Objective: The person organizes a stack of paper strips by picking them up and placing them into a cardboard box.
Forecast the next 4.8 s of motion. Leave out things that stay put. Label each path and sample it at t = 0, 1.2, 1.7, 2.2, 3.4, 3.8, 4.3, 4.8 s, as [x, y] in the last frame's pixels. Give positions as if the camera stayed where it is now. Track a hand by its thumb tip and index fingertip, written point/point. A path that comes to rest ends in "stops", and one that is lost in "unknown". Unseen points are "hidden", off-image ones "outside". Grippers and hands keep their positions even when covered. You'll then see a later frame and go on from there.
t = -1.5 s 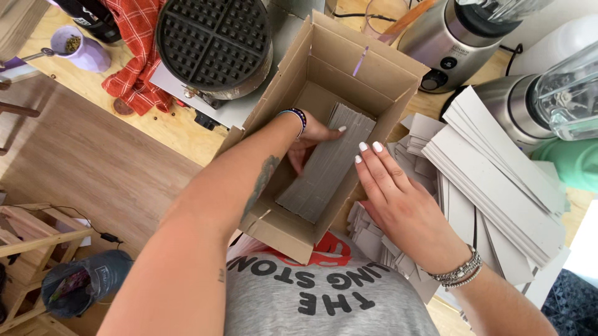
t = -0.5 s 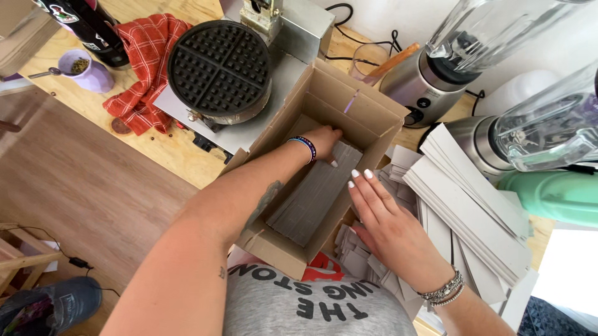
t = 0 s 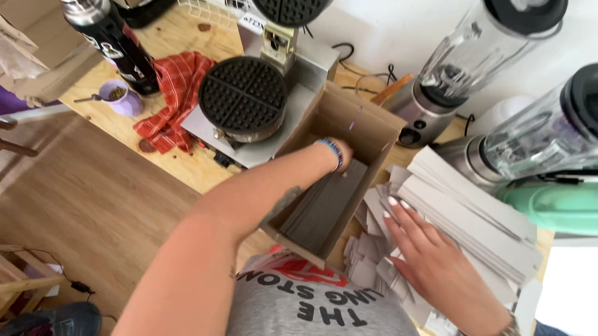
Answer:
thick stack of grey paper strips: [325, 207] [336, 196] stops
thin bundle of grey paper strips: hidden [527, 331] [527, 331] outside [353, 309] [360, 317] [366, 314] [379, 319]
grey paper strip: hidden hidden hidden hidden [525, 323] [521, 314] outside outside
right hand: [389, 261]/[389, 219] outside [513, 335]/outside outside/[543, 335] [504, 328]/outside [509, 325]/outside outside outside

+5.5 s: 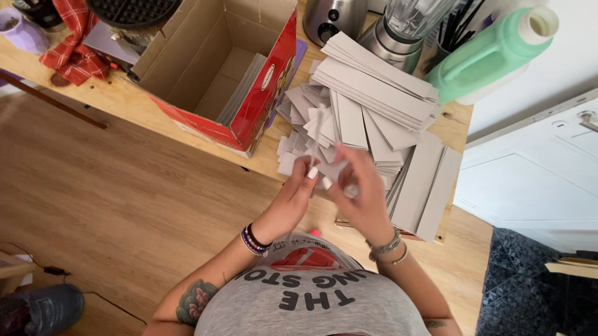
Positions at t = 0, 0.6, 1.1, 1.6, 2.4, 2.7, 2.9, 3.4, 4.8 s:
thin bundle of grey paper strips: [310, 187] [291, 187] [299, 190] [295, 190] [302, 192] [315, 197] [307, 197] [318, 199] [285, 189]
grey paper strip: [439, 193] [439, 193] [441, 194] [474, 183] hidden hidden hidden hidden hidden
left hand: [312, 170]/[322, 163] [294, 182]/[301, 168] [303, 183]/[309, 171] [297, 179]/[304, 169] [305, 186]/[304, 165] [324, 213]/[323, 176] [319, 211]/[319, 175] [327, 213]/[333, 183] [290, 196]/[288, 161]
right hand: [327, 188]/[336, 144] [450, 176]/[454, 165] [431, 194]/[445, 201] [455, 190]/[472, 181] [315, 180]/[310, 147] [338, 163]/[322, 128] [424, 165]/[426, 143] [429, 198]/[440, 205] [295, 204]/[295, 161]

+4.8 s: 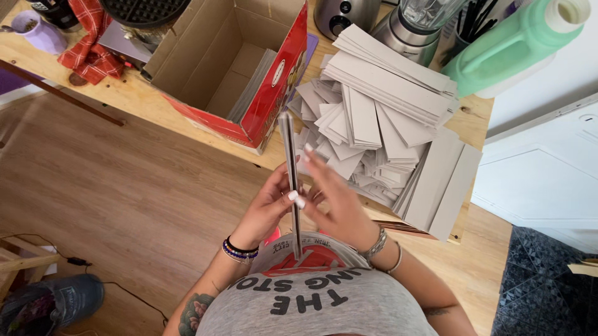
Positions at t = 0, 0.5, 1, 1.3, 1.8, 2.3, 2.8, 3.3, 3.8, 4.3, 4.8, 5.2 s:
thin bundle of grey paper strips: [292, 187] [304, 205] [308, 200] [315, 204] [306, 198] [283, 187] [298, 206] [293, 202] [289, 196] [275, 184] [292, 192] [297, 196]
grey paper strip: [455, 191] [455, 191] [455, 189] [470, 197] [371, 168] hidden hidden hidden hidden hidden hidden hidden
grey paper strip: hidden hidden hidden hidden hidden hidden [400, 60] [400, 60] [395, 49] [341, 98] [295, 186] hidden
left hand: [298, 193]/[297, 158] [308, 219]/[308, 178] [313, 214]/[315, 175] [322, 215]/[326, 182] [312, 206]/[315, 177] [289, 192]/[287, 168] [305, 215]/[308, 185] [300, 210]/[305, 185] [296, 206]/[299, 182] [280, 187]/[279, 163] [298, 195]/[297, 169] [306, 202]/[307, 175]
right hand: [302, 202]/[303, 158] [361, 169]/[379, 117] [436, 193]/[453, 202] [455, 199]/[473, 202] [378, 204]/[370, 181] [298, 203]/[292, 191] [311, 161]/[285, 127] [437, 75]/[443, 69] [413, 74]/[425, 63] [373, 154]/[374, 142] [312, 182]/[304, 156] [339, 131]/[318, 102]

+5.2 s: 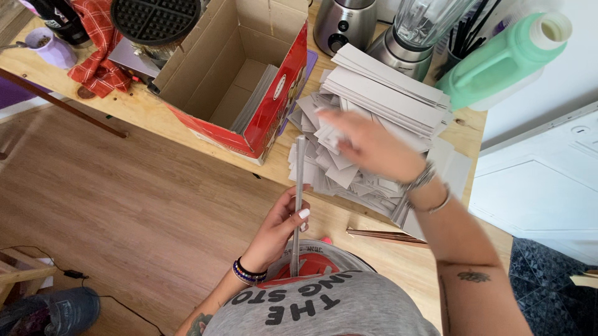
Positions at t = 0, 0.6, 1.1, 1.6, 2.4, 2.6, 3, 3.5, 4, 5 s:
thin bundle of grey paper strips: [297, 205] [290, 207] [290, 205] [282, 208] [296, 208] [299, 209] [296, 209] [293, 207] [283, 197] [311, 210]
grey paper strip: [391, 75] [384, 71] [391, 67] [377, 69] hidden hidden hidden hidden hidden hidden
grey paper strip: hidden hidden hidden hidden [389, 79] [389, 79] [385, 72] [383, 66] [286, 184] hidden
left hand: [306, 211]/[307, 185] [299, 210]/[301, 188] [299, 210]/[301, 188] [291, 209]/[291, 188] [307, 218]/[298, 186] [308, 224]/[301, 192] [307, 223]/[303, 193] [304, 218]/[298, 190] [290, 200]/[287, 174] [322, 227]/[322, 197]
right hand: [338, 142]/[317, 115] [402, 87]/[414, 83] [402, 90]/[416, 75] [415, 86]/[417, 91] [308, 169]/[302, 132] [320, 159]/[302, 125] [402, 86]/[418, 79] [413, 74]/[422, 72] [297, 216]/[306, 220] [446, 185]/[455, 189]

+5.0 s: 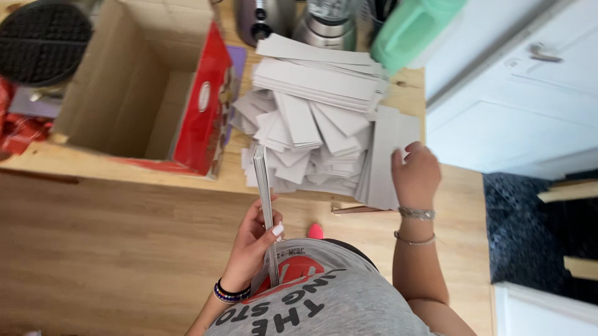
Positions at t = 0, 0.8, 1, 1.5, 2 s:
thin bundle of grey paper strips: [267, 215] [283, 208] [278, 208] [274, 207] [276, 217]
wide grey paper strip: [406, 161] [444, 143] [436, 147] hidden hidden
left hand: [282, 228]/[276, 198] [295, 218]/[293, 192] [290, 218]/[288, 192] [279, 210]/[275, 187] [284, 219]/[280, 195]
right hand: [395, 151]/[405, 152] [444, 171]/[430, 150] [442, 181]/[408, 155] [289, 218]/[284, 186] [275, 167]/[251, 139]

